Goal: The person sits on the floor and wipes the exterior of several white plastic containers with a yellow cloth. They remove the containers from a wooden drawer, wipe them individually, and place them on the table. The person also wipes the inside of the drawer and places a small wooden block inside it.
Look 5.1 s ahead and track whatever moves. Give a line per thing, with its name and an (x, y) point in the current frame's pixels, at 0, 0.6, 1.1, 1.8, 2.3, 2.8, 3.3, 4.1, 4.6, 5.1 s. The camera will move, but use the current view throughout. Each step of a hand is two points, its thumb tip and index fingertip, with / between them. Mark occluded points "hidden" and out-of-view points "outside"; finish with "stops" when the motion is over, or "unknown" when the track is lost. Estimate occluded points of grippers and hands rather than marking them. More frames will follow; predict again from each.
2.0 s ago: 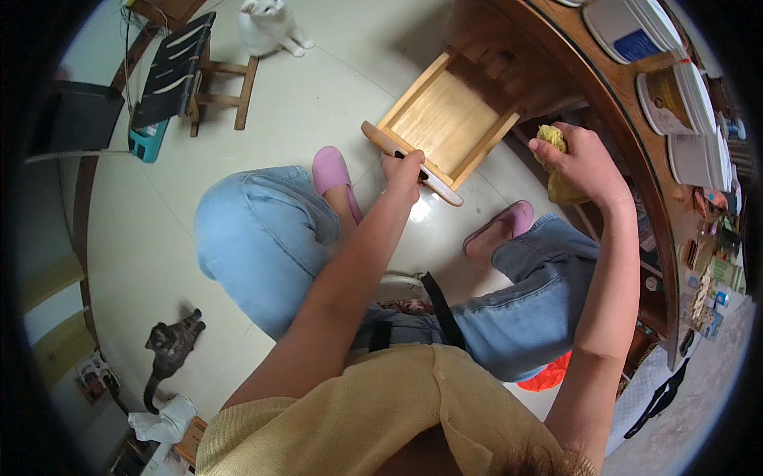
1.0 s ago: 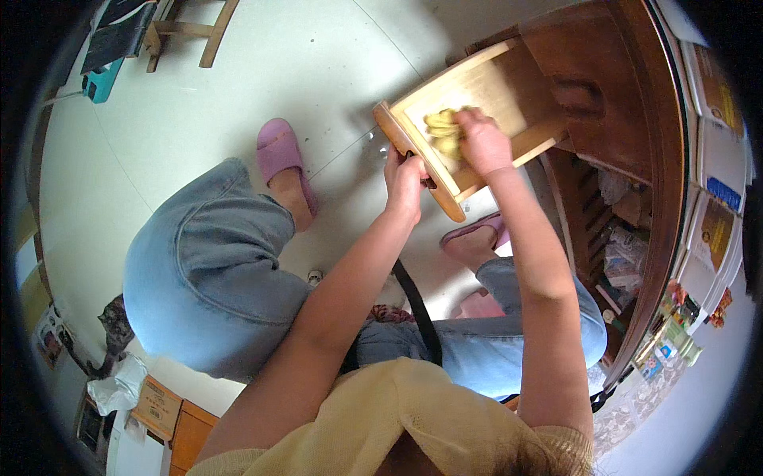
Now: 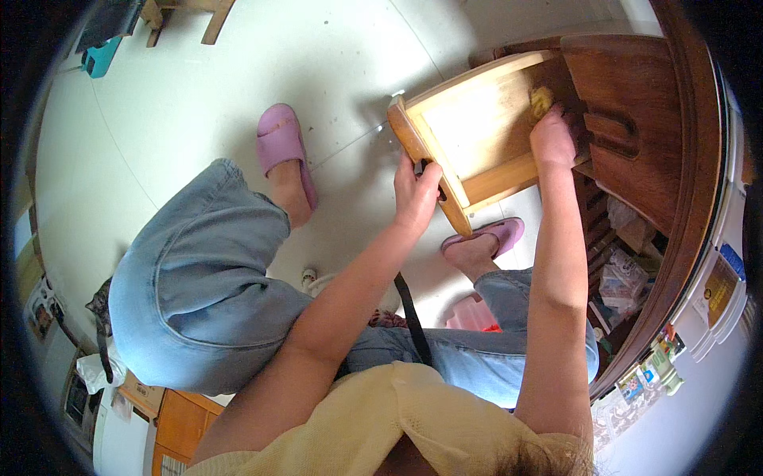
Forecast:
yellow cloth: (542, 102) (441, 130) (447, 128) (357, 123) (277, 237) (278, 246) (246, 281) (246, 291) (326, 226) (417, 187)
left hand: (436, 164)/(432, 153) (433, 160)/(426, 146) (430, 159)/(429, 147) (356, 162)/(338, 139) (234, 244)/(254, 203) (233, 243)/(243, 223) (196, 284)/(182, 245) (194, 291)/(207, 269) (275, 210)/(292, 196) (392, 153)/(410, 140)
right hand: (542, 118)/(547, 114) (451, 143)/(448, 129) (466, 130)/(458, 122) (334, 73)/(346, 83) (255, 137)/(237, 180) (291, 258)/(267, 204) (236, 278)/(238, 260) (286, 428)/(293, 410) outside (432, 218)/(436, 149)

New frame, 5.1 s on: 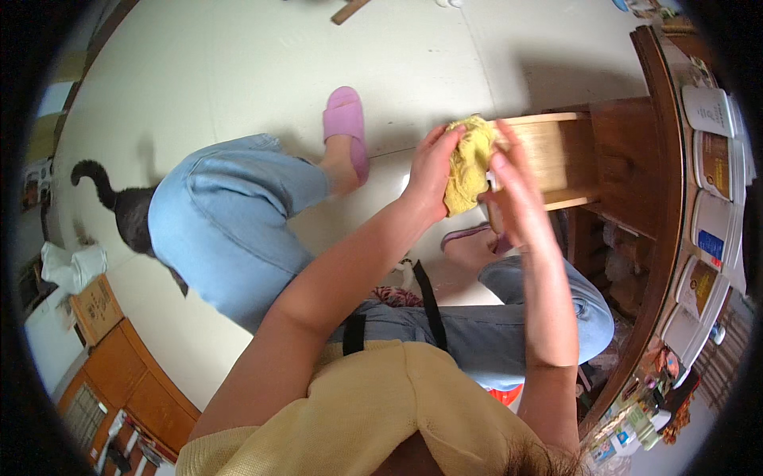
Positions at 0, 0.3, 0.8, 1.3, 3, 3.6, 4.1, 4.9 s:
yellow cloth: (469, 161) (531, 141) (491, 136) (480, 141) (495, 200) (521, 149) (487, 170) (481, 184)
left hand: (461, 126)/(473, 126) (479, 129)/(478, 123) (461, 128)/(460, 139) (471, 172)/(443, 134) (457, 167)/(446, 126) (459, 174)/(445, 134) (468, 174)/(448, 136) (468, 171)/(447, 133)
right hand: (488, 160)/(494, 129) (540, 138)/(550, 124) (501, 149)/(496, 135) (486, 161)/(479, 137) (488, 204)/(489, 195) (529, 158)/(528, 132) (489, 181)/(488, 178) (496, 198)/(491, 189)

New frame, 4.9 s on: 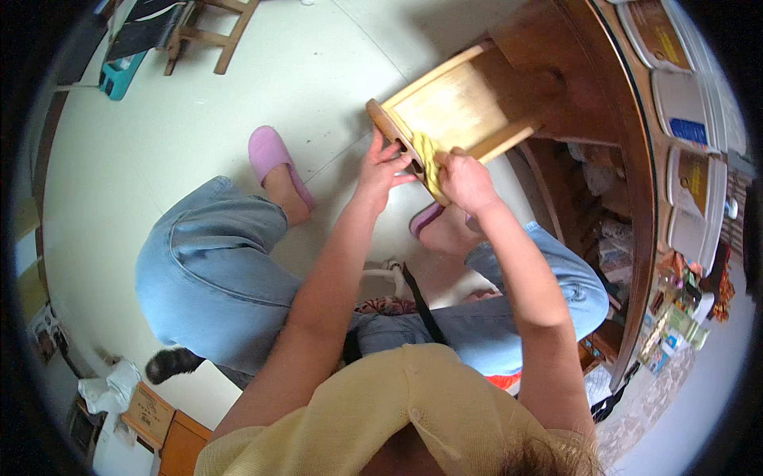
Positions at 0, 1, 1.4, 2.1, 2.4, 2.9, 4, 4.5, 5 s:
yellow cloth: (428, 163) (475, 182) (485, 83) (495, 70) (438, 110) (476, 82) (431, 131) (391, 139) (417, 177)
left hand: (409, 157)/(376, 128) (410, 153)/(380, 129) (409, 157)/(381, 134) (411, 160)/(385, 135) (410, 163)/(384, 136) (410, 164)/(385, 137) (412, 158)/(385, 131) (374, 140)/(387, 128) (387, 150)/(396, 144)
right hand: (447, 171)/(440, 162) (481, 182)/(485, 179) (498, 83)/(501, 73) (485, 72)/(488, 68) (455, 110)/(451, 89) (470, 91)/(476, 67) (437, 134)/(428, 131) (407, 148)/(407, 129) (430, 194)/(432, 174)

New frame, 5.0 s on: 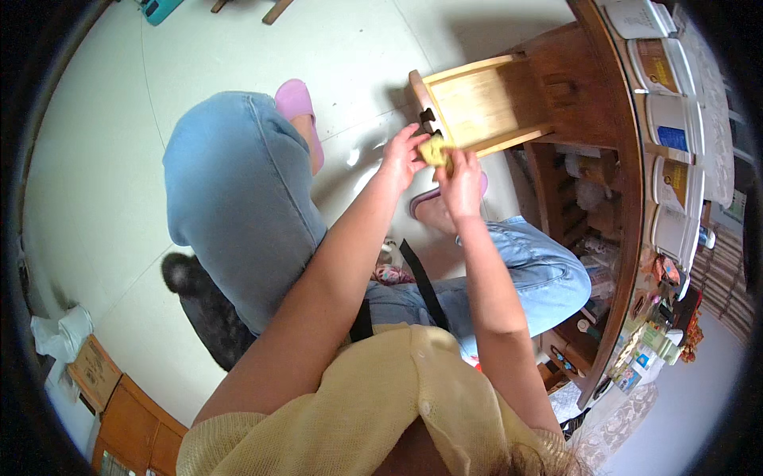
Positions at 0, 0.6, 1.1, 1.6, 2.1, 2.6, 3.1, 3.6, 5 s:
yellow cloth: (434, 152) (482, 176) (521, 184) (519, 132) (501, 58) (493, 86) (497, 95) (503, 81) (478, 111)
wooden drawer: (479, 109) (481, 106) (502, 103) (520, 100) (520, 92) stops
left hand: (410, 124)/(416, 124) (436, 125)/(429, 115) (490, 110)/(480, 104) (497, 90)/(509, 99) (501, 66)/(493, 53) (495, 91)/(486, 84) (496, 101)/(488, 85) (503, 84)/(493, 71) (478, 106)/(469, 102)
right hand: (443, 170)/(448, 151) (494, 189)/(493, 169) (529, 204)/(532, 182) (530, 152)/(534, 133) (524, 161)/(546, 128) (529, 170)/(543, 132) (527, 170)/(542, 133) (522, 173)/(541, 136) (522, 179)/(535, 148)

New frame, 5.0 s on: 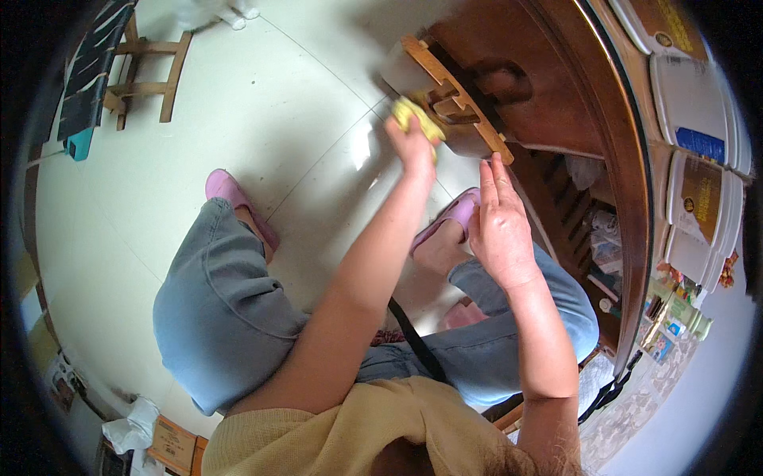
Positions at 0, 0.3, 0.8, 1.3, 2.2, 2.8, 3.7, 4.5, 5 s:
yellow cloth: (417, 119) (414, 112) (467, 124) (502, 220) (531, 241) (571, 340) (578, 347) (547, 323) (546, 333)
wooden drawer: (451, 102) (451, 102) (451, 102) (451, 102) (451, 102) (451, 102) (451, 102) (446, 95) (428, 108)
left hand: (414, 114)/(404, 111) (412, 108)/(403, 101) (451, 100)/(474, 99) (523, 292)/(509, 220) (466, 314)/(498, 269) (547, 354)/(577, 300) (559, 355)/(578, 317) (430, 110)/(420, 85) (412, 123)/(397, 113)
right hand: (482, 212)/(490, 165) (466, 240)/(461, 192) (475, 286)/(468, 244) (502, 227)/(510, 184) (554, 246)/(545, 233) (586, 348)/(583, 324) (569, 387)/(598, 329) (547, 328)/(548, 306) (537, 343)/(544, 318)

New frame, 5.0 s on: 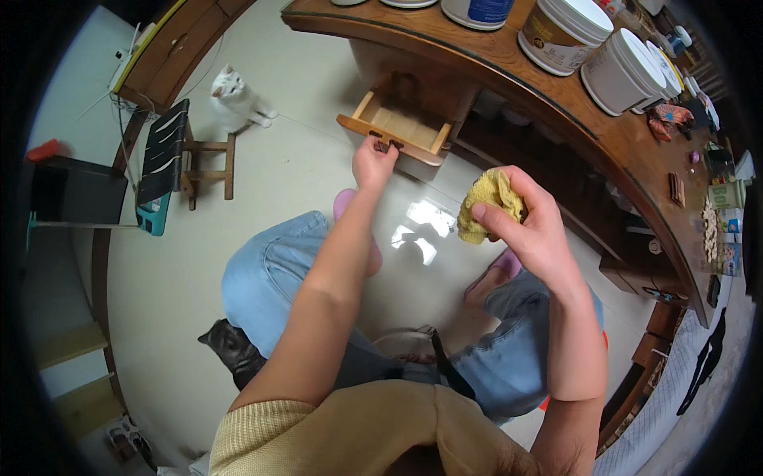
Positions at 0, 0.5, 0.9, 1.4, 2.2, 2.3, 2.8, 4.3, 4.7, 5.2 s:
yellow cloth: (489, 205) (493, 192) (538, 164) (545, 182) (534, 169) (532, 168) (522, 162) hidden (512, 175) (397, 121)
orange patterned pouch: (670, 119) (670, 119) (670, 119) (667, 106) (660, 117) (656, 114) (671, 118) (660, 161) stops
small flat brown block: (676, 189) (676, 189) (676, 189) (676, 189) (676, 189) (676, 189) (676, 189) (679, 190) (679, 192) (493, 172)
left hand: (394, 147)/(383, 145) (405, 157)/(383, 139) (537, 179)/(550, 150) (549, 198)/(558, 168) (539, 186)/(546, 152) unknown
right hand: (477, 210)/(482, 196) (485, 191)/(487, 174) (608, 166)/(596, 132) (648, 101)/(678, 100) (660, 132)/(664, 134) (654, 127)/(664, 130) (675, 134)/(681, 122) (678, 191)/(685, 191) (676, 187)/(679, 190) (496, 160)/(484, 154)

